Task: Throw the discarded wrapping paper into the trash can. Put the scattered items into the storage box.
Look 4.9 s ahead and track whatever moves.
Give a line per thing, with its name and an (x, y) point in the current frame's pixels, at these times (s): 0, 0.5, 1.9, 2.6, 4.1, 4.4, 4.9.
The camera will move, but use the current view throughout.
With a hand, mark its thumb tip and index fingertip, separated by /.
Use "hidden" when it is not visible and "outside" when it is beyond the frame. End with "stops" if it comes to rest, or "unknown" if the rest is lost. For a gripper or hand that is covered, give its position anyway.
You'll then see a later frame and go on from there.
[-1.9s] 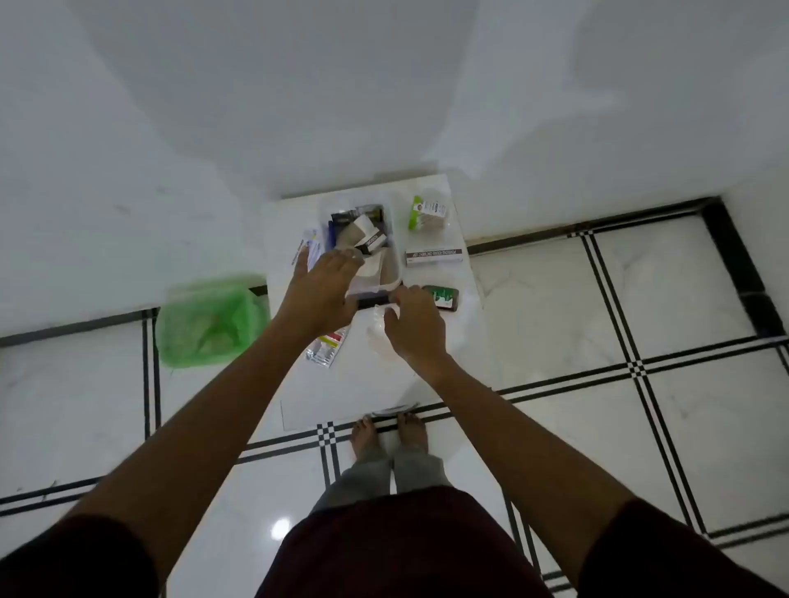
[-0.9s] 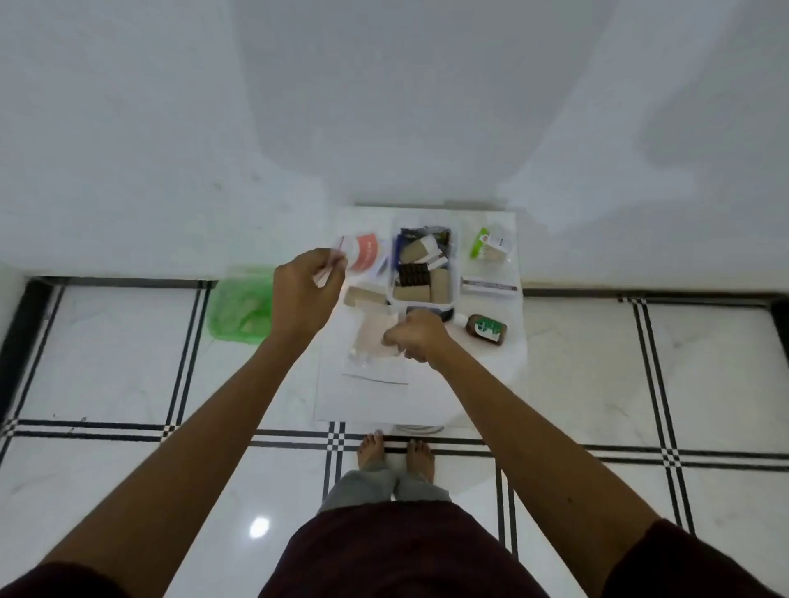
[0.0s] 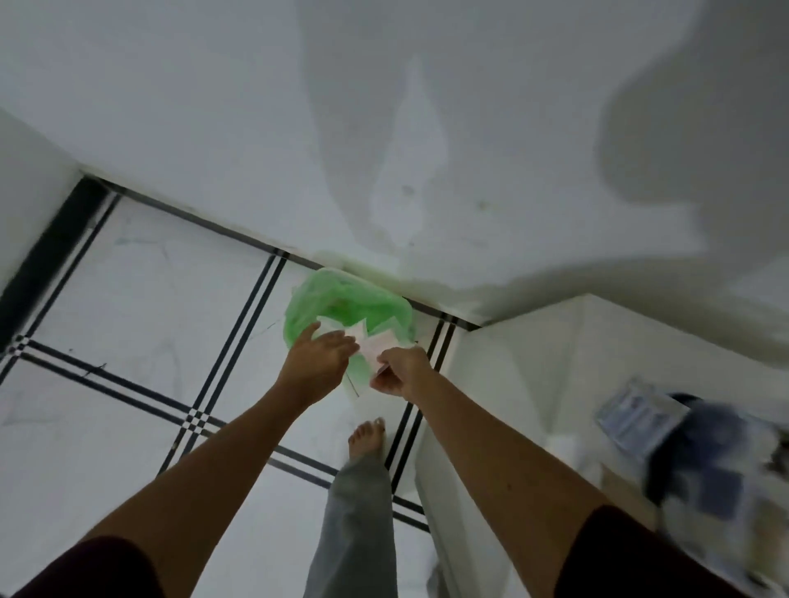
clear pinkish wrapper: (378, 349) (347, 322) hidden hidden hidden hidden hidden
blue and white sachet: (640, 417) (640, 417) (651, 423) (573, 374) (690, 381) (712, 400) (704, 427)
green cotton swab pack: outside outside outside outside (726, 427) (743, 441) (737, 436)
long white ointment carton: outside outside outside outside outside outside (782, 513)
left hand: (339, 364)/(348, 357) (323, 349)/(333, 342) outside/(783, 509) (636, 444)/(603, 370) (759, 414)/(720, 441) (763, 432)/(743, 440) (731, 474)/(707, 450)
right hand: (376, 364)/(380, 361) (368, 350)/(372, 353) outside outside (780, 477)/outside outside outside

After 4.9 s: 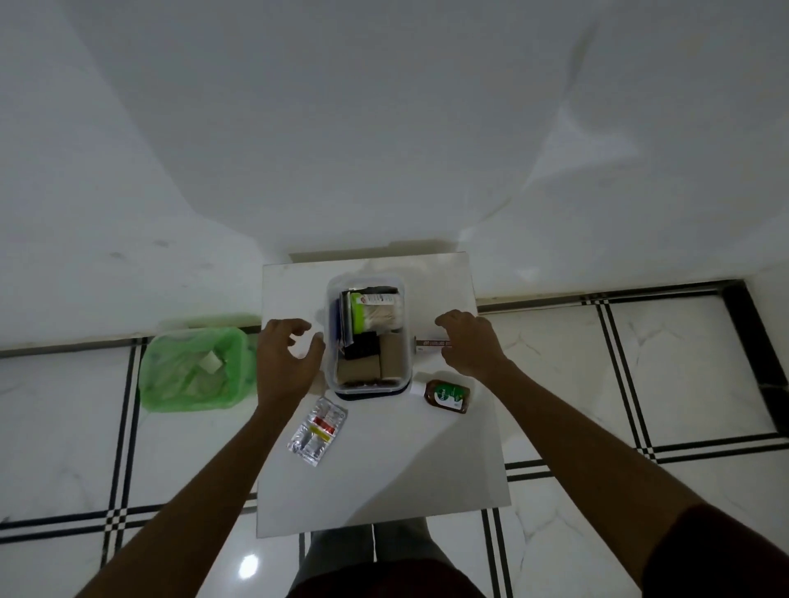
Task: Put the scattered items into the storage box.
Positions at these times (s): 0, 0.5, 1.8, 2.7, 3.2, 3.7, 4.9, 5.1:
tan bandage roll: (298, 381) (298, 381) (368, 373) (357, 378) stops
long white ointment carton: (432, 344) (431, 344) (353, 356) (344, 383) (344, 383) (344, 383) (344, 383) hidden
silver pill blister pack: (318, 430) (318, 430) (318, 430) (319, 422) (323, 418) (295, 346) (328, 295) (332, 297)
brown bottle with green label: (445, 395) (445, 395) (445, 395) (425, 394) (431, 391) (414, 343) (369, 352) (372, 350)
left hand: (320, 337)/(309, 330) (306, 412)/(283, 387) (356, 386)/(364, 379) (327, 441)/(299, 402) (326, 446)/(308, 424) (286, 347)/(283, 345) (323, 286)/(319, 300) (355, 326)/(345, 328)
right hand: (450, 347)/(439, 320) (449, 352)/(441, 337) (366, 344)/(363, 335) (432, 377)/(426, 355) (447, 414)/(431, 397) (407, 363)/(409, 339) (383, 368)/(374, 343) (375, 365)/(372, 342)

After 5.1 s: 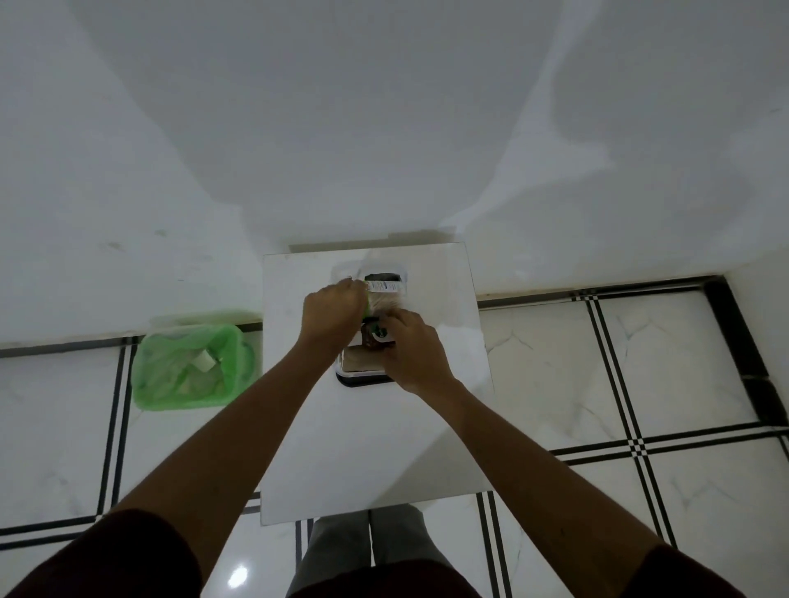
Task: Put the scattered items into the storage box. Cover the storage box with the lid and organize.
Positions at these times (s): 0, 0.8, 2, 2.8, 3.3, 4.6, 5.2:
silver pill blister pack: (338, 282) (352, 293) hidden hidden hidden hidden hidden
black first aid lid: (365, 380) (365, 380) (360, 318) (352, 326) (353, 325) (354, 322) (354, 315)
clear plastic storage box: (374, 321) (374, 321) (321, 332) hidden hidden hidden hidden
left hand: (361, 309)/(352, 310) (333, 317)/(336, 323) (306, 310)/(317, 312) (315, 319)/(320, 335) (316, 318)/(319, 337) (309, 286)/(310, 301) (342, 281)/(326, 267)
right hand: (381, 347)/(378, 325) (424, 311)/(421, 308) (322, 346)/(332, 322) (389, 300)/(394, 307) (387, 301)/(391, 320) (377, 279)/(381, 270) (346, 285)/(370, 268)

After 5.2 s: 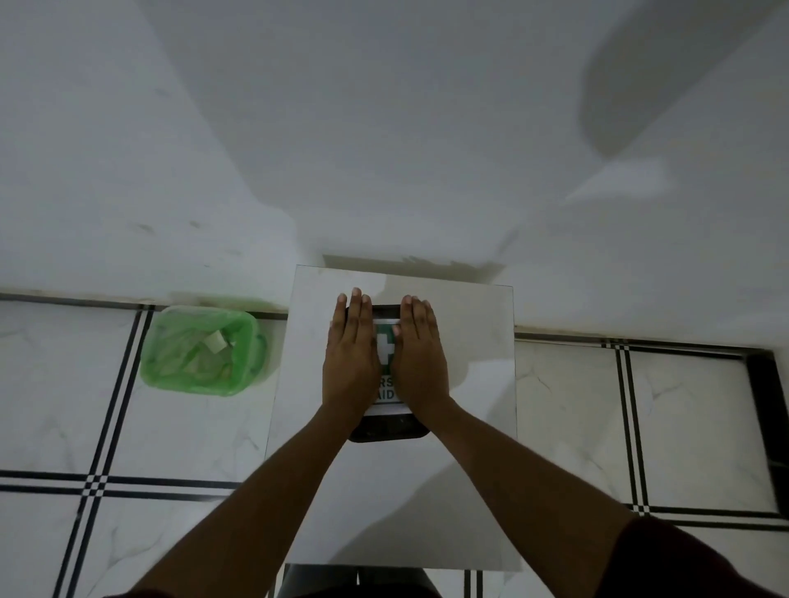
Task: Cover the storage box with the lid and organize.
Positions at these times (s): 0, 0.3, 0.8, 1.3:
left hand: (380, 329)/(362, 301) (370, 327)/(363, 296) (361, 373)/(342, 335) (361, 382)/(344, 340)
right hand: (382, 329)/(409, 307) (388, 323)/(406, 306) (400, 366)/(417, 332) (401, 378)/(420, 344)

